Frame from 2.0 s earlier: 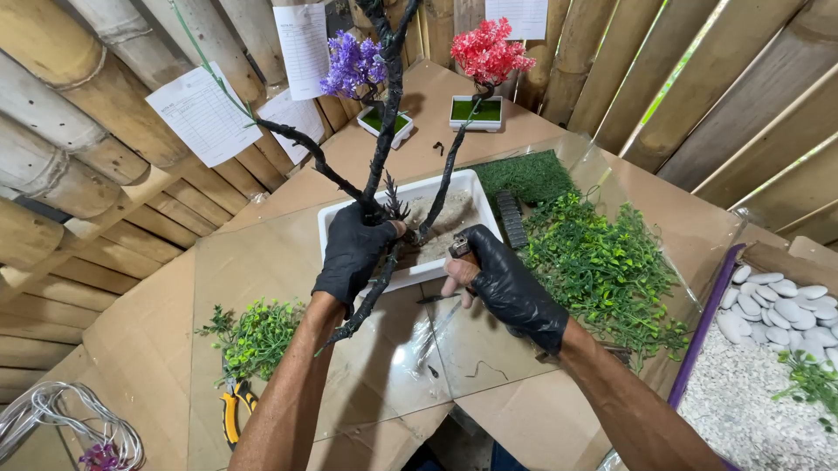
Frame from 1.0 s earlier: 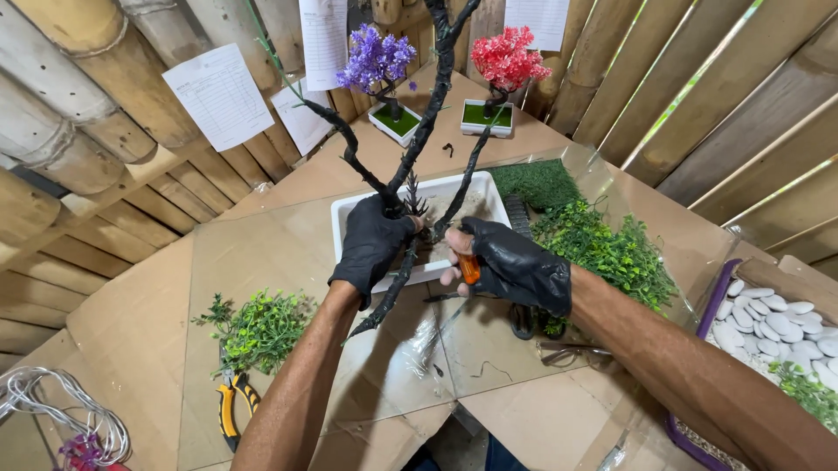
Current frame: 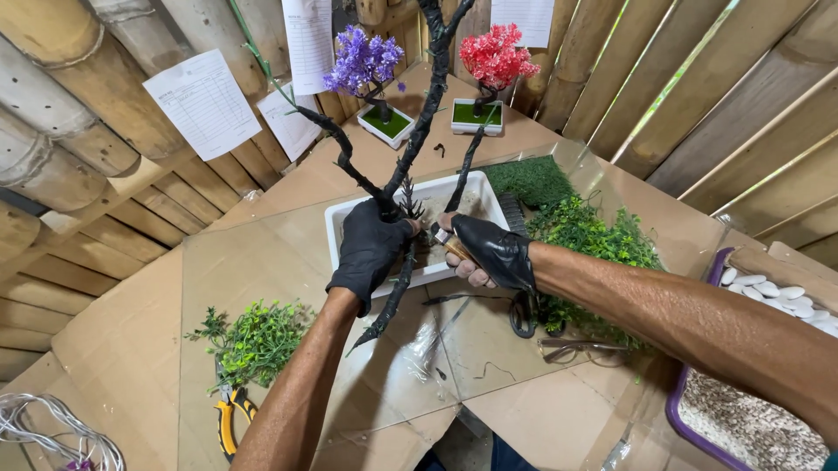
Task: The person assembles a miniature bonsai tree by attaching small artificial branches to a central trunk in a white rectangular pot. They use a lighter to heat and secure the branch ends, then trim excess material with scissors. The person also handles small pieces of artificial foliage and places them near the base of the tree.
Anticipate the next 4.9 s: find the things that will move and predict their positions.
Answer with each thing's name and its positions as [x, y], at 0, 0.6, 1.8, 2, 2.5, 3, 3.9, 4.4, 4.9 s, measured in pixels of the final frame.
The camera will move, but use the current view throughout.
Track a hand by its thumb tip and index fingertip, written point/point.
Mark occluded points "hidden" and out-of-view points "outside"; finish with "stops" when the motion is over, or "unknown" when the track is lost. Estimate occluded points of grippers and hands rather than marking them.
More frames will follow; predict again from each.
orange lighter: [453, 243] [441, 249] [466, 245] [450, 245] [439, 207] [421, 208] [446, 206] [439, 227] [444, 225]
left hand: [423, 223]/[403, 217] [430, 225]/[407, 220] [426, 214]/[406, 216] [415, 213]/[399, 220] [406, 217]/[405, 226] [403, 209]/[411, 236] [394, 218]/[395, 229] [404, 234]/[387, 225] [400, 231]/[382, 216]
right hand: [450, 220]/[448, 259] [439, 240]/[433, 263] [459, 215]/[459, 255] [447, 222]/[441, 255] [418, 242]/[420, 224] [398, 235]/[411, 226] [426, 230]/[431, 222] [431, 254]/[431, 242] [423, 250]/[423, 238]

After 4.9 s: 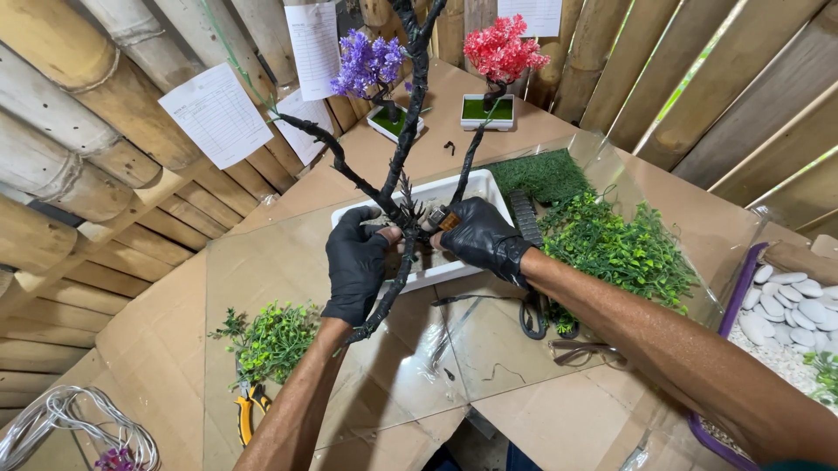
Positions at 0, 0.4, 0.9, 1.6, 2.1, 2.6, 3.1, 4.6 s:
orange lighter: [445, 220] [443, 213] [444, 218] [443, 229] [442, 234] [452, 252] [463, 264] [537, 286]
left hand: [401, 227]/[384, 212] [399, 224]/[374, 214] [411, 228]/[377, 210] [400, 232]/[377, 207] [396, 238]/[375, 206] [411, 257]/[391, 208] [411, 246]/[389, 216] [401, 254]/[405, 252]
right hand: [424, 246]/[425, 234] [427, 234]/[429, 227] [418, 239]/[420, 236] [438, 248]/[431, 231] [443, 250]/[435, 232] [438, 270]/[439, 260] [444, 274]/[450, 273] [497, 285]/[510, 262]

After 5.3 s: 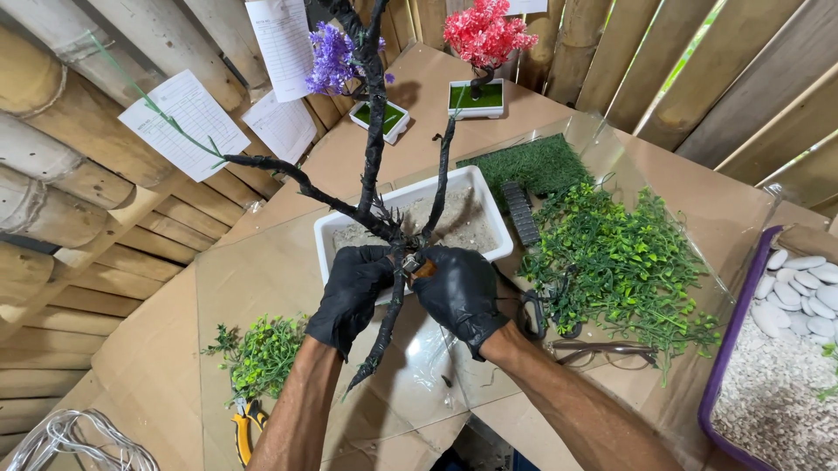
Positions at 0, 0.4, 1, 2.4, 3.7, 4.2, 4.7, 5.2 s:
orange lighter: [420, 267] [430, 253] [430, 240] [422, 200] [433, 227] [418, 233] [420, 238] [423, 249]
left hand: [402, 256]/[400, 259] [411, 245]/[411, 254] [394, 241]/[393, 245] [398, 244]/[389, 233] [391, 237]/[373, 234] stops
right hand: [413, 283]/[421, 263] [424, 266]/[427, 251] [424, 256]/[423, 243] [410, 233]/[410, 224] [399, 192]/[414, 230] [414, 262]/[430, 255] [404, 256]/[421, 254] [425, 220]/[434, 236]

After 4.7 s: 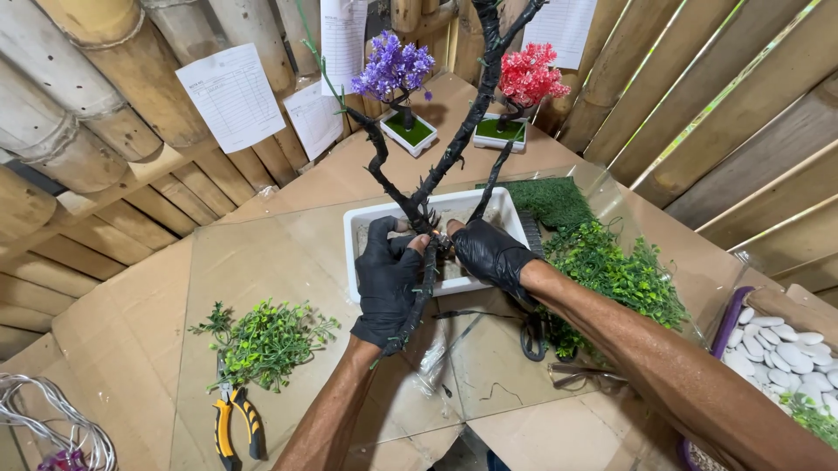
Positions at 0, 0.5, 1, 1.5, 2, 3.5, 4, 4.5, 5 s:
orange lighter: [449, 243] [453, 254] [457, 265] [450, 253] [445, 243] [449, 267] [471, 257] [485, 242] [504, 244]
right hand: [433, 258]/[446, 259] [460, 227]/[460, 244] [449, 277]/[435, 247] [444, 238]/[450, 238] [438, 240]/[452, 254] [459, 276]/[459, 252] [453, 273]/[436, 238] [464, 262]/[453, 245] [483, 263]/[479, 246]

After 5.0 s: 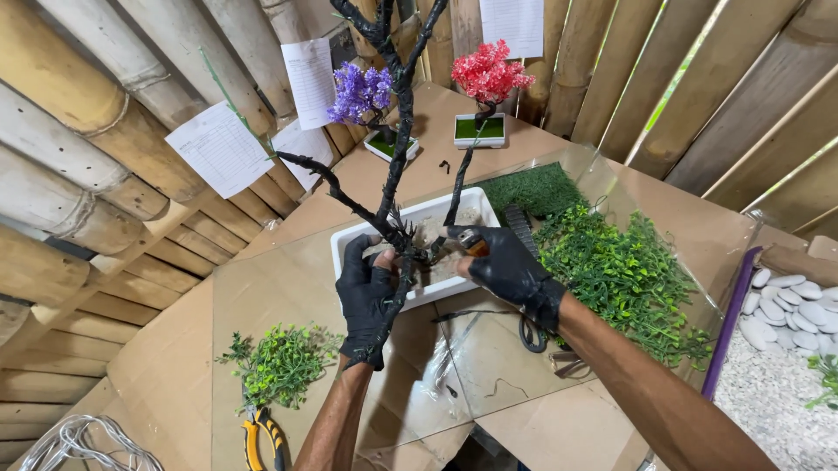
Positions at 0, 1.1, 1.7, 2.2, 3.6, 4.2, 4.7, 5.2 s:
orange lighter: [474, 243] [527, 377] [516, 382] [606, 355] hidden hidden hidden hidden
short black tape strip: hidden hidden hidden hidden [547, 281] [547, 290] [521, 339] [496, 356]
left hand: [396, 256]/[381, 243] [390, 253]/[370, 223] [398, 262]/[365, 216] [368, 263]/[325, 241] [494, 439]/[506, 438] [513, 421]/[507, 401] [495, 347]/[505, 338] [469, 358]/[481, 348]
right hand: [456, 265]/[452, 248] [520, 390]/[527, 365] [512, 397]/[522, 373] [606, 350]/[622, 335] [569, 293]/[569, 289] [583, 282]/[573, 282] [566, 327]/[537, 322] [534, 351]/[522, 335]

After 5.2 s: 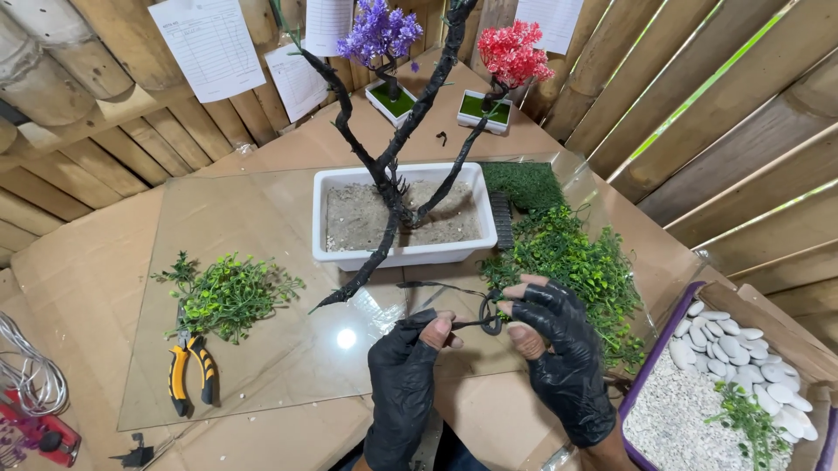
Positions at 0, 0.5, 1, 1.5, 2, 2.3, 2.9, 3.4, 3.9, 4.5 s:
short black tape strip: [471, 323] [460, 333] [461, 349] [456, 337] [452, 340] [452, 339] [453, 332] [453, 346] [448, 348] [452, 369]
left hand: [443, 321]/[455, 315] [420, 321]/[435, 338] [451, 346]/[454, 345] [445, 345]/[453, 348] [449, 344]/[456, 374] [445, 342]/[455, 371] [448, 346]/[458, 372] [445, 354]/[448, 381] [446, 355]/[444, 355] [432, 338]/[436, 352]
right hand: [513, 324]/[504, 307] [501, 338]/[502, 336] [474, 355]/[467, 336] [468, 349]/[469, 354] [471, 348]/[467, 352] [470, 343]/[469, 366] [467, 345]/[464, 346] [469, 346]/[463, 359] [460, 357]/[455, 363] [460, 370]/[461, 393]

